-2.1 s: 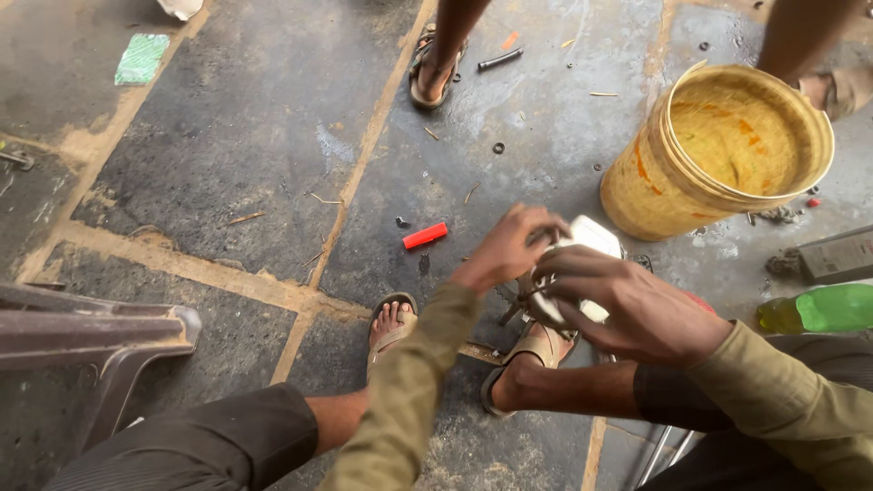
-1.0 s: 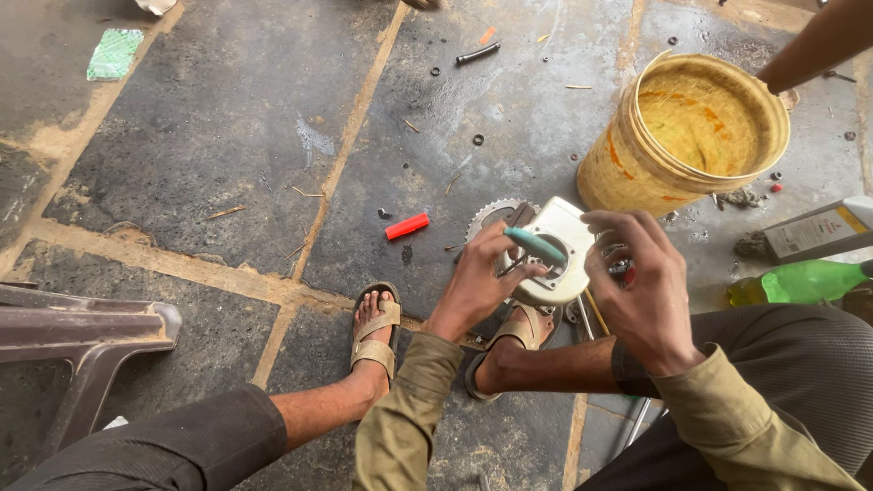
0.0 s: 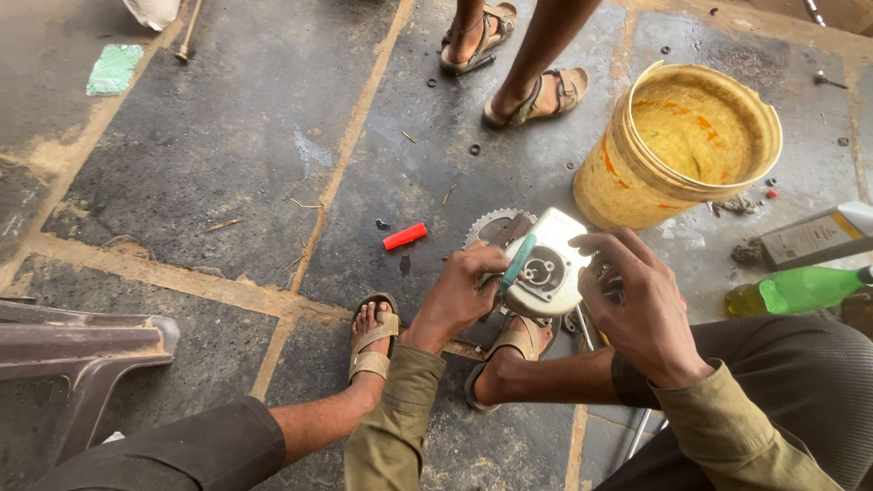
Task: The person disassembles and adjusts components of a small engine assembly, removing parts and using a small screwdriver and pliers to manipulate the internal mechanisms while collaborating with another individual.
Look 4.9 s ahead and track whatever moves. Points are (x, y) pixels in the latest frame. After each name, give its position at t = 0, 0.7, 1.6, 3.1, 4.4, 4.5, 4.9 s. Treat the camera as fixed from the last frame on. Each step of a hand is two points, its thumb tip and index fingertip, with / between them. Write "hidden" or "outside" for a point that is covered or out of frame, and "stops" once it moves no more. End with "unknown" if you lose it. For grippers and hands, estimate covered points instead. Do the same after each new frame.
left hand: (510, 286)/(524, 277) (529, 280)/(527, 269) (527, 280)/(523, 261) (513, 278)/(520, 275) (525, 282)/(505, 281) (522, 277)/(505, 277) (509, 280)/(513, 275)
right hand: (585, 274)/(577, 246) (579, 285)/(568, 255) (578, 283)/(571, 253) (580, 297)/(566, 262) stops

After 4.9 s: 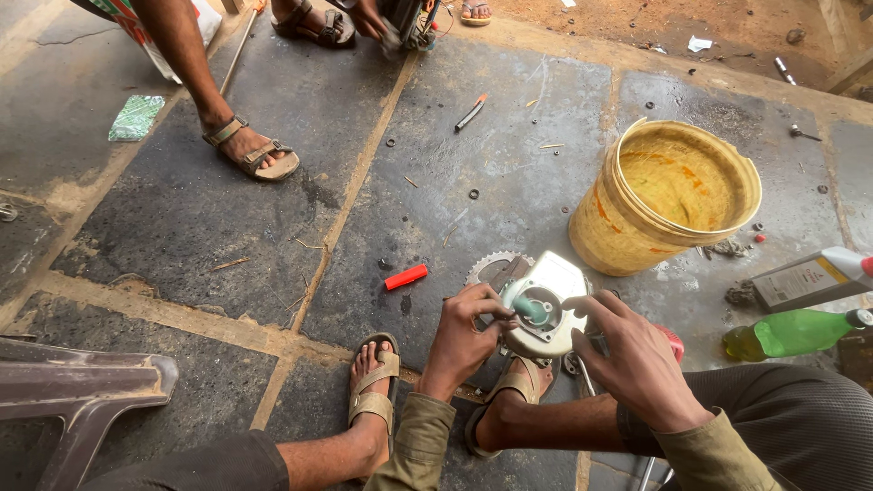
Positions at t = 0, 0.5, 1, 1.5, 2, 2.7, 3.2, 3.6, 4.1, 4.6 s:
teal T-handle hex screwdriver: (527, 311) (518, 311) (524, 301) (508, 302) (509, 307) (430, 248) (528, 301) (493, 301) (456, 271) (465, 242)
left hand: (510, 320)/(513, 315) (510, 329)/(515, 305) (516, 318)/(511, 314) (523, 318)/(487, 312) (522, 326)/(512, 315) (467, 280)/(477, 289) (538, 319)/(557, 332) (512, 330)/(534, 346) (477, 322)/(493, 335) (486, 270)/(494, 285)
right hand: (574, 334)/(566, 303) (572, 337)/(566, 306) (552, 343)/(547, 312) (501, 337)/(496, 311) (502, 332)/(497, 314) (517, 364)/(510, 368) (555, 351)/(532, 341) (580, 352)/(569, 366) (574, 376)/(573, 376) (582, 383)/(582, 373)

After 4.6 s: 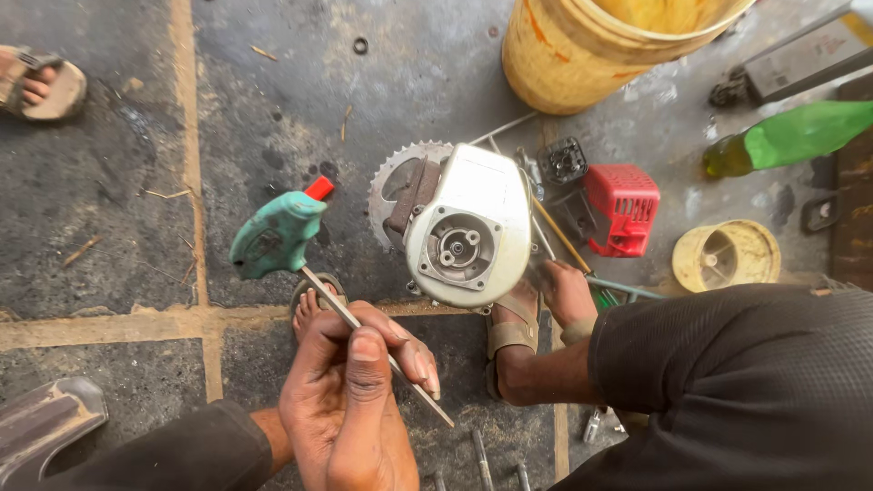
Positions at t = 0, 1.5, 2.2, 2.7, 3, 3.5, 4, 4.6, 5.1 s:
teal T-handle hex screwdriver: (321, 286) (536, 191) (466, 202) (458, 208) (458, 196) (436, 222) hidden hidden hidden
left hand: (362, 331)/(385, 336) (456, 270)/(397, 251) (469, 263)/(420, 257) (478, 273)/(416, 247) (480, 279)/(428, 242) (483, 280)/(425, 236) (474, 290)/(427, 233) (485, 287)/(445, 225) (477, 264)/(439, 211)
right hand: (539, 281)/(538, 269) (564, 205)/(567, 150) (470, 198)/(469, 179) (449, 204)/(463, 197) (441, 178)/(471, 179) (424, 219)/(441, 206) (430, 228)/(444, 209) (432, 289)/(380, 234) (499, 240)/(453, 235)

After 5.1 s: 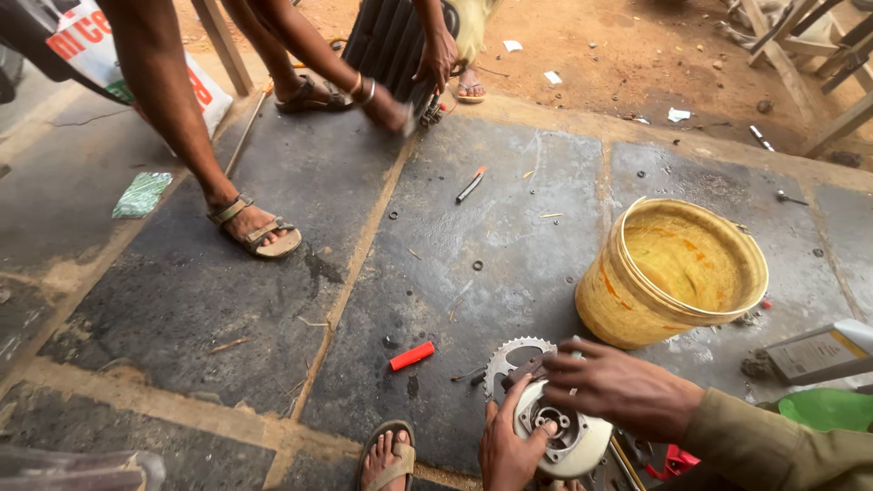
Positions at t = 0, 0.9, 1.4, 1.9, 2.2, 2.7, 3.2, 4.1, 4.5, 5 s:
left hand: (553, 434)/(524, 380) (548, 424)/(518, 377) (560, 401)/(534, 359) (532, 373)/(547, 360) (535, 366)/(545, 358) (532, 371)/(544, 356) (545, 369)/(542, 362) (533, 368)/(543, 359) (535, 362)/(543, 354) (533, 370)/(547, 358)
right hand: (582, 406)/(545, 393) (551, 373)/(560, 317) (577, 372)/(548, 368) (598, 353)/(578, 313) (562, 370)/(556, 328) (578, 361)/(564, 346) (572, 366)/(546, 360) (585, 359)/(554, 355) (566, 367)/(574, 351) (575, 360)/(562, 355)

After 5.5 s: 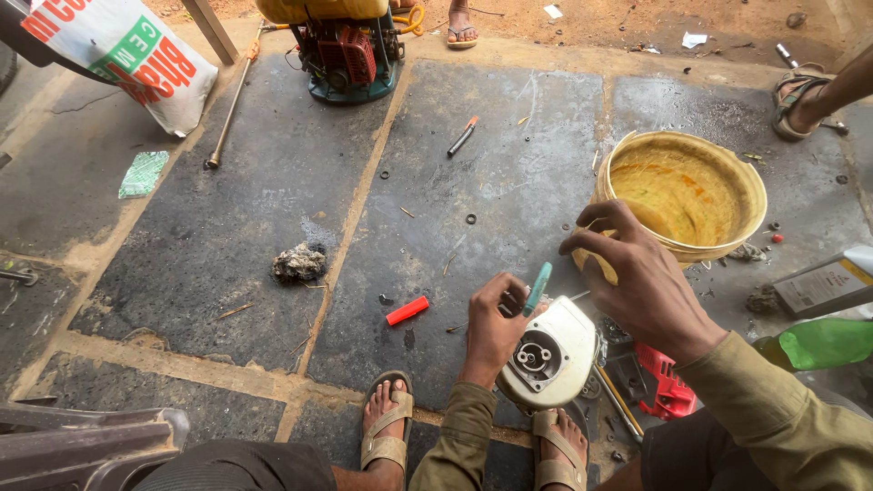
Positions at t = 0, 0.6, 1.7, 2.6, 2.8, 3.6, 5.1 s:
left hand: (544, 305)/(522, 306) (540, 302)/(536, 297) (532, 302)/(526, 302) (527, 306)/(532, 305) (537, 303)/(520, 306) (532, 306)/(516, 308) (533, 321)/(530, 309)
right hand: (584, 266)/(567, 249) (582, 273)/(569, 253) (584, 269)/(570, 253) (578, 292)/(571, 261) (581, 290)/(571, 256) (583, 295)/(563, 259) (526, 324)/(519, 305)

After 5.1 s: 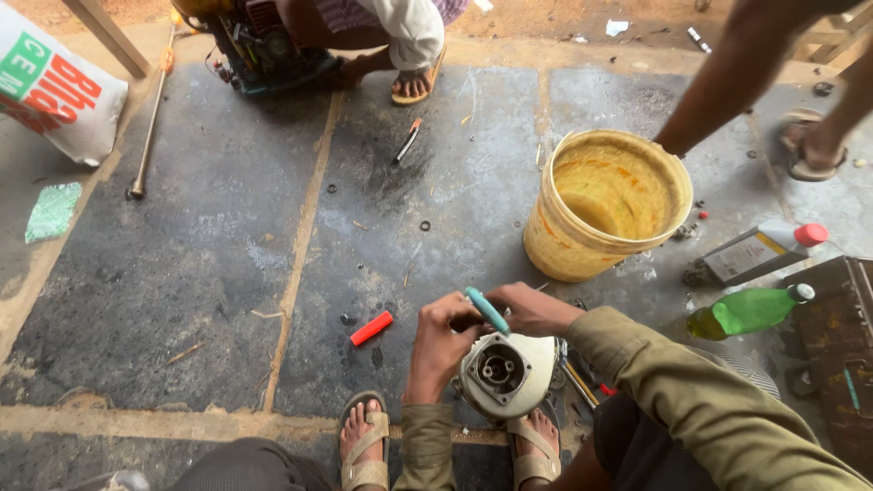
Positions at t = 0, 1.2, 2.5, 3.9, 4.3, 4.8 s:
teal T-handle hex screwdriver: (486, 312) (488, 314) (491, 316) (416, 313) (427, 333) (427, 359)
left hand: (492, 329)/(488, 318) (496, 323)/(487, 316) (499, 320)/(492, 315) (423, 303)/(417, 299) (412, 319)/(412, 319) (408, 342)/(412, 343)
right hand: (485, 331)/(477, 311) (477, 338)/(482, 316) (474, 329)/(479, 321) (482, 346)/(475, 339) (500, 373)/(489, 361) (521, 424)/(505, 405)

